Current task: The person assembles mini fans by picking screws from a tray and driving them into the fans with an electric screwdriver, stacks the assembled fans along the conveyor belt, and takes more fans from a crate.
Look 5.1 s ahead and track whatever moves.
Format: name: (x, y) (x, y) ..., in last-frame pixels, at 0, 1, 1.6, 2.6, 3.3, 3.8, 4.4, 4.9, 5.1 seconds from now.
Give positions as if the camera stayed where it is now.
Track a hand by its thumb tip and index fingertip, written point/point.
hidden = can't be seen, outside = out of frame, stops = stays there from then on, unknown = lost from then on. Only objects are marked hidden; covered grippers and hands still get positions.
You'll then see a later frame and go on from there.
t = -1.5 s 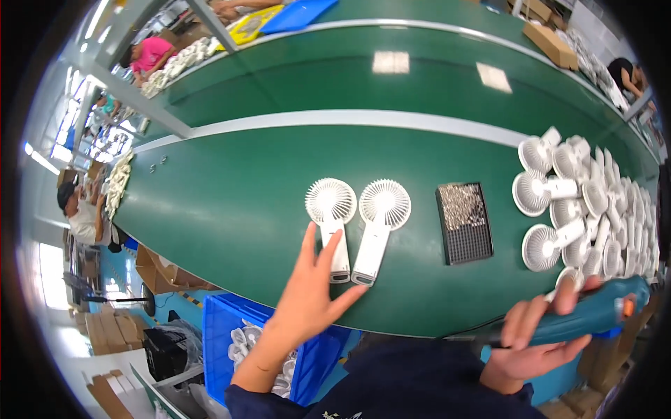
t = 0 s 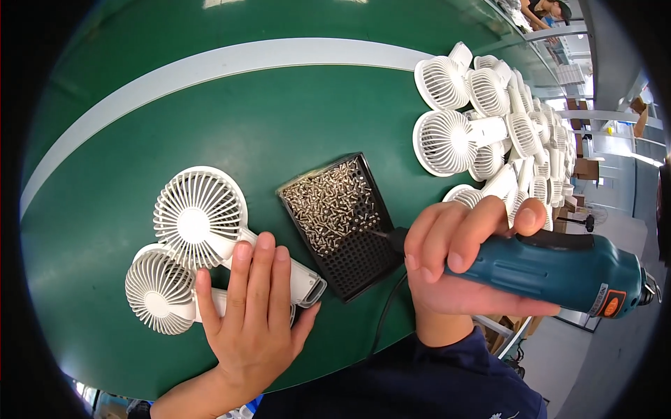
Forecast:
teal electric screwdriver: (524, 268) (508, 358) (462, 404) (502, 342) (487, 303) (445, 409) (498, 359) (531, 249) (529, 248)
white mini fan: (182, 296) (183, 296) (188, 293) (191, 291) (194, 287) (196, 285) (200, 281) (195, 283) (194, 284)
white mini fan: (220, 239) (220, 239) (221, 238) (221, 238) (226, 232) (227, 232) (230, 230) stops
left hand: (307, 299)/(274, 253) (305, 300)/(278, 251) (311, 299)/(286, 249) (330, 314)/(305, 295) (314, 317)/(303, 304) (310, 302)/(300, 276) stops
right hand: (558, 315)/(537, 210) (551, 399)/(555, 334) (466, 414)/(461, 375) (567, 361)/(567, 314) (557, 308)/(523, 257) outside/(478, 392) (532, 400)/(545, 337) (554, 298)/(541, 196) (553, 295)/(535, 194)

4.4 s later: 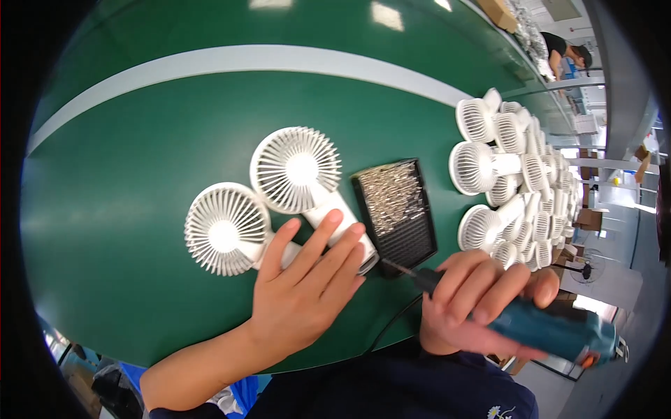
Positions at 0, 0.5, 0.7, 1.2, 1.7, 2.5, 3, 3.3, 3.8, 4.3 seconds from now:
teal electric screwdriver: (516, 316) (534, 244) (533, 243) (536, 290) (479, 350) (538, 246) (536, 241) (535, 241) (536, 241) (486, 369)
left hand: (352, 279)/(353, 250) (347, 278)/(350, 252) (348, 281)/(350, 252) (321, 278)/(346, 243) (325, 276)/(342, 240) (327, 270)/(342, 242) (325, 269)/(339, 243) (328, 268)/(340, 243) (327, 267)/(340, 239) (329, 270)/(344, 237)
right hand: (545, 360)/(551, 287) (552, 288)/(542, 202) (551, 286)/(538, 201) (571, 330)/(573, 259) (499, 381)/(476, 316) (556, 289)/(546, 205) (554, 285)/(539, 200) (556, 285)/(546, 198) (554, 287)/(543, 196) (499, 388)/(507, 349)

